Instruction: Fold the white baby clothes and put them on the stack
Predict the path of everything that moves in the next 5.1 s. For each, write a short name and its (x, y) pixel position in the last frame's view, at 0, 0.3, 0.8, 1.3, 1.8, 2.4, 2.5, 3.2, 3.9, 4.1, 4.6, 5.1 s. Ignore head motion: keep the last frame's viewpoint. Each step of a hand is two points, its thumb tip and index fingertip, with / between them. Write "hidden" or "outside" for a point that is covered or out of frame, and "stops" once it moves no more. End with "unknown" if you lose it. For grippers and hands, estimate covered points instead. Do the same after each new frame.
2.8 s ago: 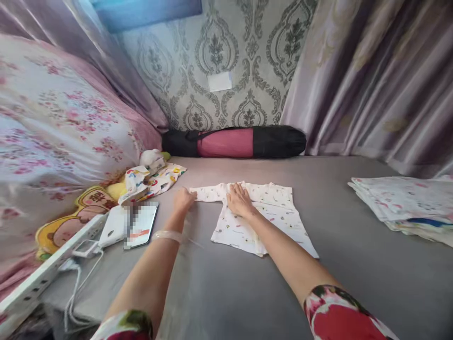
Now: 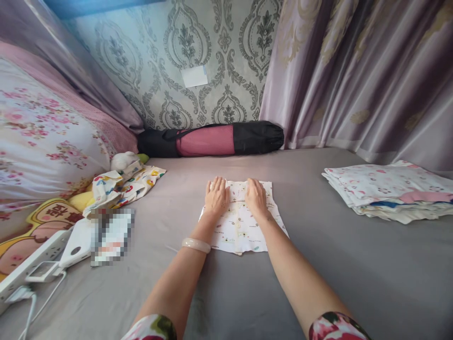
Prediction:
left hand: (227, 189)/(225, 181) (233, 194)/(232, 186) (231, 191)/(228, 182) (231, 192)/(227, 183) (231, 192)/(225, 185) (233, 194)/(232, 186) (232, 193)/(231, 186) (212, 205)/(207, 207) (231, 196)/(232, 188) (238, 196)/(238, 189) (234, 191)/(230, 184) (233, 193)/(229, 183)
right hand: (249, 188)/(246, 180) (236, 195)/(235, 186) (240, 192)/(240, 183) (242, 193)/(244, 185) (249, 191)/(254, 184) (237, 196)/(238, 187) (237, 195)/(238, 187) (272, 207)/(275, 209) (253, 196)/(249, 188) (243, 198)/(238, 189) (247, 195)/(245, 184) (246, 197)/(246, 185)

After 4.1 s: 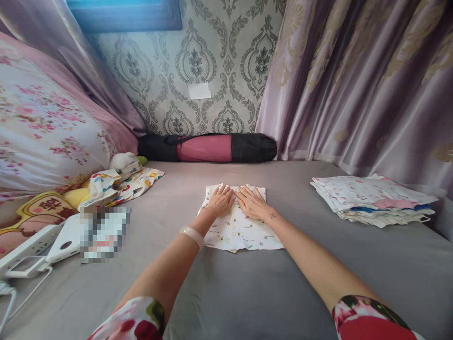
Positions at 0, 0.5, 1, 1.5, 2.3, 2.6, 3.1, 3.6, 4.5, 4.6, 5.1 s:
white patterned baby shirt: (236, 217) (236, 219) (235, 219) (237, 218) (235, 216) (234, 216) (235, 217) (234, 216) (236, 199) stops
left hand: (234, 198)/(234, 193) (230, 195)/(226, 188) (230, 196)/(226, 188) (233, 199)/(231, 189) (225, 212)/(224, 200) (200, 220)/(197, 208) (200, 235)/(196, 219) (206, 222)/(205, 223) (210, 212)/(213, 197) (212, 208)/(214, 194) (214, 199)/(214, 189)
right hand: (239, 201)/(234, 193) (242, 198)/(241, 189) (241, 200)/(241, 190) (240, 202)/(237, 192) (249, 219)/(245, 203) (271, 226)/(268, 214) (274, 235)/(271, 228) (273, 228)/(271, 228) (267, 218)/(262, 199) (266, 213)/(261, 197) (264, 203)/(260, 192)

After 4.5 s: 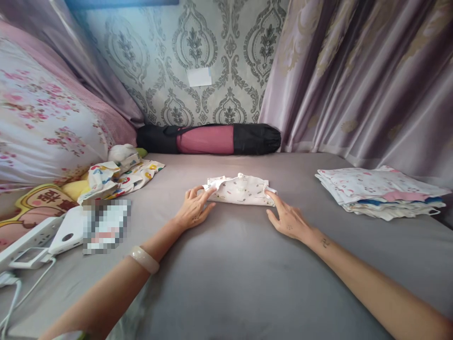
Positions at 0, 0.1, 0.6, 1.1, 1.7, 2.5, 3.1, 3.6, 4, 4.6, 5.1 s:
left hand: (213, 204)/(215, 189) (215, 201)/(216, 187) (216, 191)/(216, 181) (219, 185)/(219, 185) (236, 189)/(234, 182) (233, 184)/(233, 178) (230, 185)/(228, 179) (227, 186)/(220, 180) (223, 186)/(217, 180) (221, 185)/(216, 178) (219, 184)/(213, 179)
right hand: (271, 210)/(266, 191) (270, 205)/(265, 189) (268, 195)/(263, 184) (266, 189)/(264, 187) (239, 190)/(237, 181) (239, 186)/(236, 178) (242, 186)/(240, 178) (241, 188)/(241, 180) (248, 187)/(250, 179) (255, 186)/(258, 178) (259, 185)/(264, 178)

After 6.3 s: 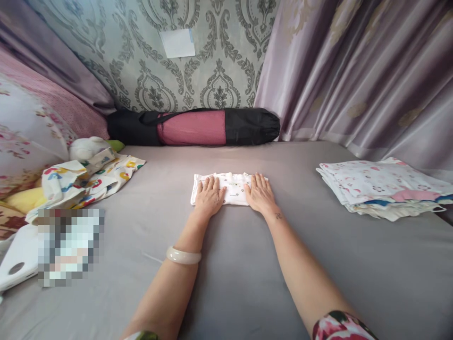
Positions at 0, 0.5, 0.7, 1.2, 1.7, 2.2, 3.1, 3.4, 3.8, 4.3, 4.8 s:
left hand: (225, 188)/(218, 178) (228, 187)/(223, 176) (231, 190)/(229, 180) (228, 186)/(228, 177) (189, 173)/(193, 173) (182, 177)/(184, 176) (179, 178)/(180, 177) (178, 178)/(179, 177) (175, 178)/(176, 177) (184, 173)/(188, 173) (223, 190)/(226, 184)
right hand: (246, 185)/(253, 176) (242, 185)/(246, 174) (238, 187)/(241, 177) (238, 186)/(241, 177) (222, 186)/(226, 177) (211, 186)/(215, 175) (198, 187)/(204, 177) (198, 187)/(204, 176) (191, 187)/(197, 176) (205, 183)/(208, 172) (227, 189)/(227, 179)

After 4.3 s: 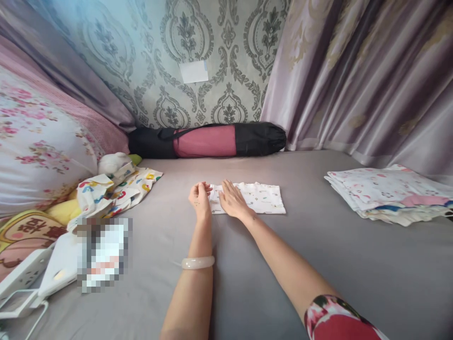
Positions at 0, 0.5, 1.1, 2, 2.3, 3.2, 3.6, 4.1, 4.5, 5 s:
left hand: (203, 184)/(206, 184) (238, 200)/(240, 194) (243, 197)/(242, 190) (238, 199)/(233, 190) (237, 197)/(231, 189) (221, 194)/(215, 187) (222, 195)/(215, 187) (238, 198)/(232, 189) (240, 197)/(235, 188) (243, 199)/(243, 191)
right hand: (221, 193)/(222, 183) (241, 199)/(240, 189) (253, 196)/(252, 186) (254, 196)/(256, 186) (257, 195)/(259, 186) (269, 192)/(276, 185) (268, 192)/(275, 185) (255, 194)/(258, 185) (254, 194)/(256, 185) (246, 199)/(243, 189)

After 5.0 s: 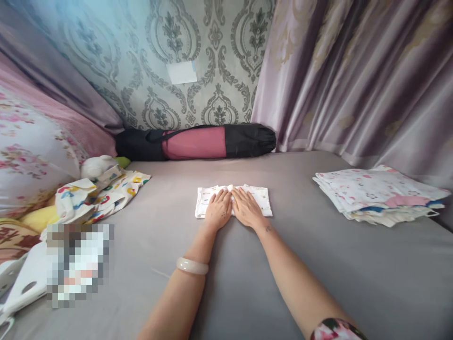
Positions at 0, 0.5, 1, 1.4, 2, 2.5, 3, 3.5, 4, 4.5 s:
white patterned baby shirt: (233, 201) (233, 202) (232, 201) (233, 201) (235, 194) (235, 185) (236, 211) stops
left hand: (230, 202)/(231, 193) (224, 195)/(226, 192) (208, 193)/(211, 190) (207, 194)/(210, 190) (203, 189)/(199, 189) (205, 182)/(206, 179) (199, 215)/(206, 211) (198, 229)/(204, 224) (233, 231)/(229, 207) (231, 210)/(231, 202)
right hand: (233, 202)/(231, 191) (243, 193)/(238, 186) (258, 191)/(254, 188) (258, 190)/(254, 188) (265, 185)/(261, 185) (268, 180)/(263, 177) (274, 211)/(266, 210) (276, 223)/(266, 225) (237, 222)/(237, 204) (238, 210)/(235, 200)

